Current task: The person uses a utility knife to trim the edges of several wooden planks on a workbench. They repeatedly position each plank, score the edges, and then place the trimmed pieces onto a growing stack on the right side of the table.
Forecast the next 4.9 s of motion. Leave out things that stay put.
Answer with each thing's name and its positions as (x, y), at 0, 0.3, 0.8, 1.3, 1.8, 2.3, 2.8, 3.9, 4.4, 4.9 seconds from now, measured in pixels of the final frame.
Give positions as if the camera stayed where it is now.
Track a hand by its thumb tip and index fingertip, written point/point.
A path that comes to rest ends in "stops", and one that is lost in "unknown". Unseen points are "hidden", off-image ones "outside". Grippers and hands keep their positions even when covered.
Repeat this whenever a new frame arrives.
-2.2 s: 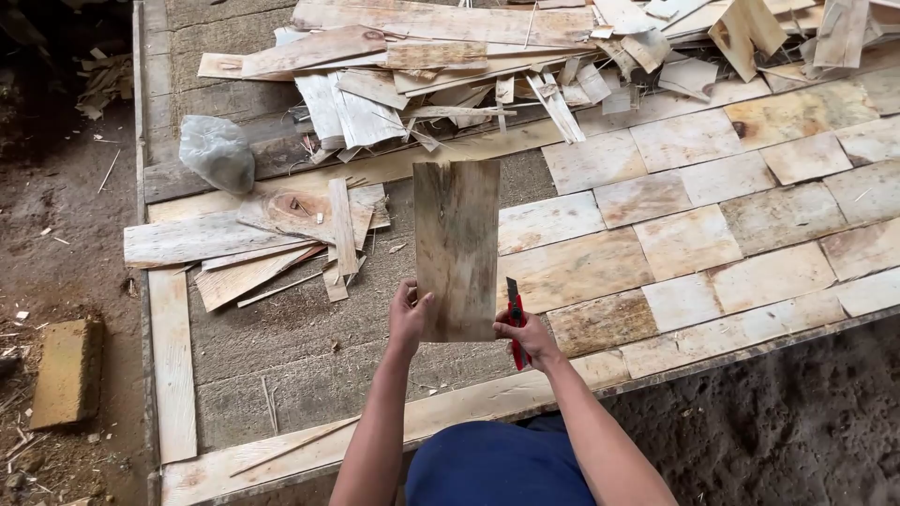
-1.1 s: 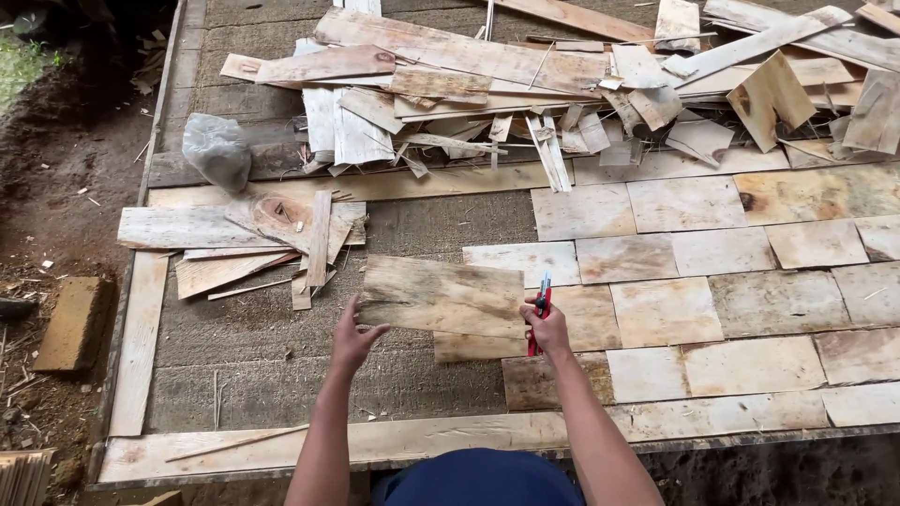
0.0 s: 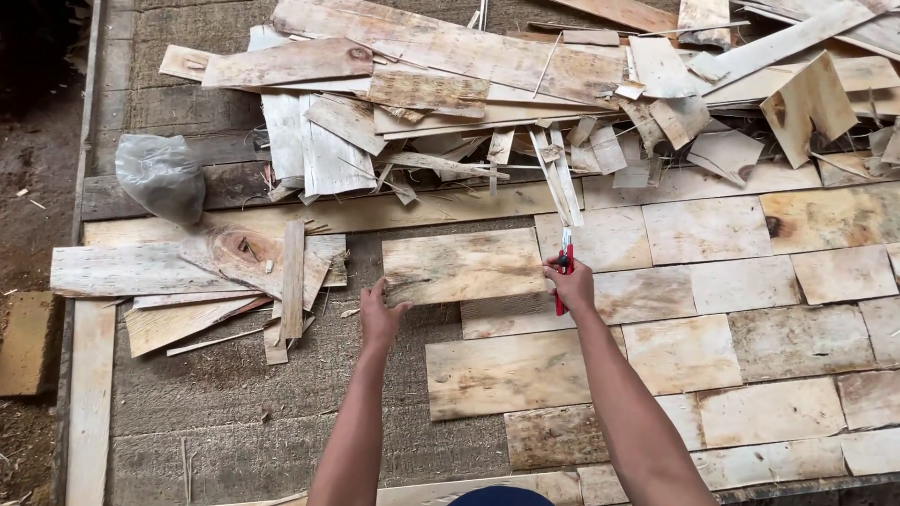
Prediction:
stained rectangular wood veneer plank: (464, 267) (464, 263) (462, 262) (464, 254) (465, 253) (454, 261) (427, 346) (425, 423) (418, 425) (422, 430)
red utility knife: (564, 273) (563, 269) (561, 283) (563, 275) (562, 272) (563, 283) (544, 299) (495, 409) stops
left hand: (412, 305)/(384, 281) (410, 298)/(384, 277) (412, 302)/(383, 279) (412, 291)/(388, 268) (411, 291)/(388, 268) (405, 308)/(376, 282) (358, 348)/(342, 332) (377, 406)/(378, 394) (371, 407)/(373, 396) (371, 413)/(370, 397)
right hand: (542, 271)/(548, 262) (543, 268)/(545, 261) (543, 284)/(545, 278) (544, 275)/(547, 269) (543, 272)/(547, 267) (538, 282)/(547, 275) (512, 300)/(526, 296) (466, 412)/(472, 398) (461, 416)/(466, 399) (463, 408)/(471, 397)

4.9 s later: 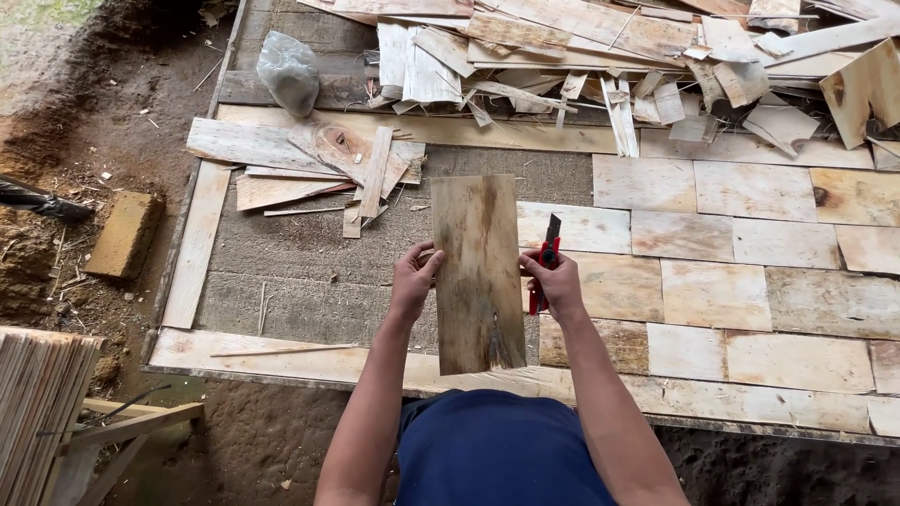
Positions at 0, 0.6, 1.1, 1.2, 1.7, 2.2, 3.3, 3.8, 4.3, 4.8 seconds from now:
stained rectangular wood veneer plank: (478, 274) (457, 269) (445, 276) (441, 276) (437, 282) (427, 283) (430, 264) stops
red utility knife: (544, 263) (490, 280) (480, 293) (487, 295) (499, 294) (489, 302) (461, 220) (458, 221) (452, 225) (455, 245)
left hand: (439, 252)/(439, 242) (429, 246)/(428, 244) (445, 252)/(438, 254) (458, 257)/(445, 256) (412, 279)/(391, 253) (406, 278)/(387, 255) (442, 272)/(442, 234) stops
right hand: (518, 258)/(524, 255) (461, 289)/(478, 291) (444, 313)/(453, 295) (458, 307)/(466, 305) (471, 296)/(487, 295) (459, 304)/(472, 302) (448, 209)/(461, 221) (444, 211)/(456, 223) (439, 219)/(451, 231) (439, 238)/(453, 250)

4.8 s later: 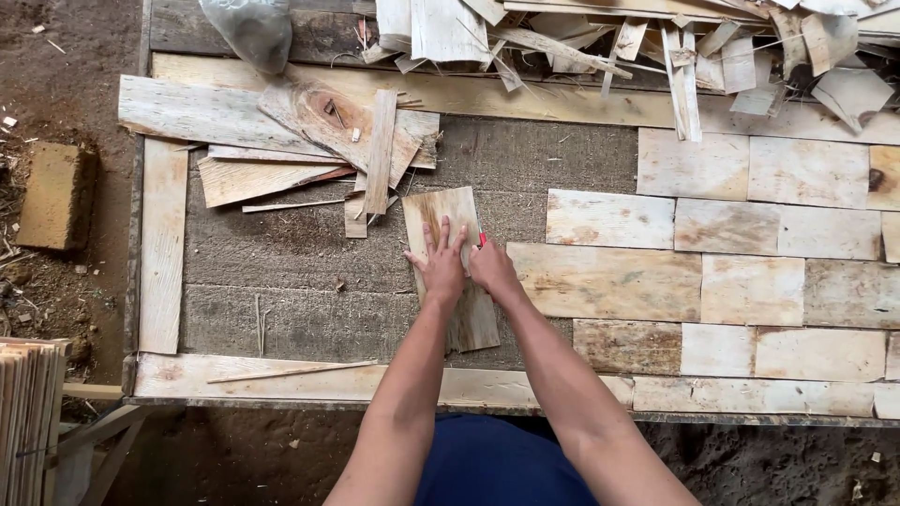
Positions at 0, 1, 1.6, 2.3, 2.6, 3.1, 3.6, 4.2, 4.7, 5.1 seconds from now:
red utility knife: (485, 254) (491, 288) (495, 299) (498, 317) (500, 315) (499, 321) (501, 327) (505, 350) (507, 360) (510, 375)
left hand: (461, 278)/(465, 234) (472, 284)/(471, 247) (474, 297)/(475, 262) (470, 318)/(478, 279) (472, 318)/(479, 278) (473, 317)/(477, 279) (478, 317)/(479, 278) stops
right hand: (469, 250)/(481, 257) (474, 285)/(482, 296) (477, 296)/(487, 301) (482, 309)/(491, 314) (484, 310)/(489, 316) (480, 317)/(490, 321) (485, 322)/(494, 323) (489, 343)/(495, 349) (497, 352)/(501, 358) (499, 370)/(507, 372)

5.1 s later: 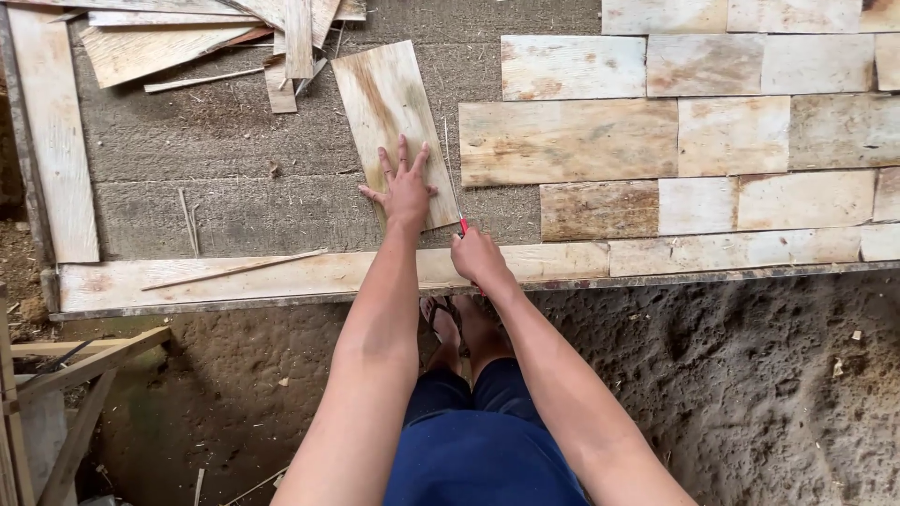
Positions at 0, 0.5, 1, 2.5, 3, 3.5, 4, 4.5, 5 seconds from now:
red utility knife: (468, 245) (477, 261) (451, 157) (438, 130) (442, 149) (448, 171) (452, 193) (460, 219) (464, 240)
right hand: (454, 237)/(466, 246) (459, 249)/(469, 260) (440, 149)/(452, 163) (416, 119)/(429, 138) (424, 145)/(432, 163) (426, 166)/(440, 178) (428, 186)/(444, 196) (444, 212)/(453, 227) (450, 232)/(460, 244)

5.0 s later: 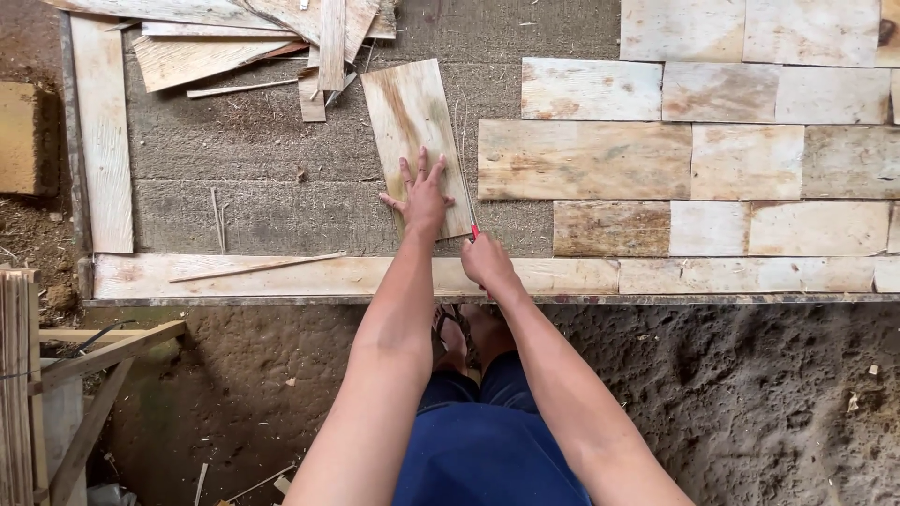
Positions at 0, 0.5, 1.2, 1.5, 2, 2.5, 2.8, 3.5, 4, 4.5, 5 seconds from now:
stained rectangular wood veneer plank: (416, 152) (419, 152) (419, 150) (409, 154) (354, 114) (284, 75) (310, 72) (404, 145) (405, 135) stops
red utility knife: (478, 250) (486, 268) (486, 220) (485, 220) (469, 210) (416, 102) (421, 99) (467, 178) (468, 134) (453, 117) (451, 150)
left hand: (452, 202)/(443, 158) (453, 201)/(444, 157) (421, 207)/(378, 178) (385, 193)/(379, 185) (334, 170)/(328, 158) (262, 120)/(266, 98) (250, 76)/(295, 88) (391, 150)/(384, 136) (429, 191)/(432, 138) stops
right hand: (465, 242)/(473, 254) (470, 263)/(480, 272) (467, 227)/(480, 231) (470, 230)/(480, 233) (456, 224)/(462, 226) (379, 116)/(394, 86) (391, 100)/(404, 109) (444, 168)/(455, 163) (444, 122)/(460, 135) (434, 112)/(450, 123) (427, 142)/(441, 153)

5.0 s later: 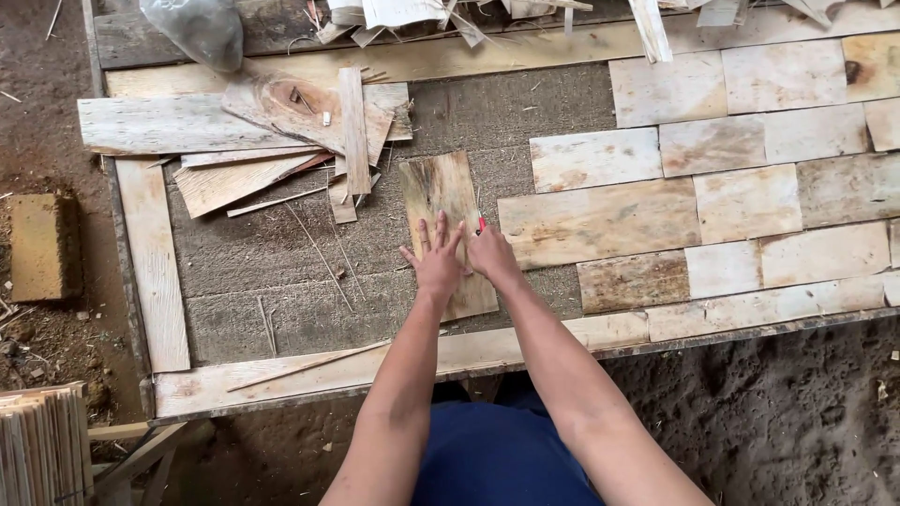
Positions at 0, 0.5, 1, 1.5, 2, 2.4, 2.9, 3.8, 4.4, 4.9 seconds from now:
stained rectangular wood veneer plank: (449, 236) (449, 237) (448, 240) (448, 240) (453, 242) (455, 246) (455, 245) (453, 247) (452, 250) (494, 205)
red utility knife: (485, 240) (490, 262) (493, 277) (496, 287) (500, 309) (505, 330) (515, 346) (433, 288) (491, 274) (603, 215)
left hand: (466, 272)/(463, 227) (469, 272)/(464, 226) (470, 279)/(471, 240) (468, 286)/(474, 245) (476, 286)/(475, 246) (479, 286)/(474, 246) (480, 288)/(473, 247) (391, 323)/(392, 314) (436, 307)/(410, 291) (430, 273)/(418, 257)
right hand: (464, 238)/(475, 242) (475, 258)/(488, 262) (476, 271)/(489, 275) (481, 287)/(494, 287) (491, 304)/(499, 307) (490, 327)/(502, 329) (500, 356)/(512, 356) (408, 306)/(427, 293) (473, 286)/(485, 283) (579, 206)/(584, 214)

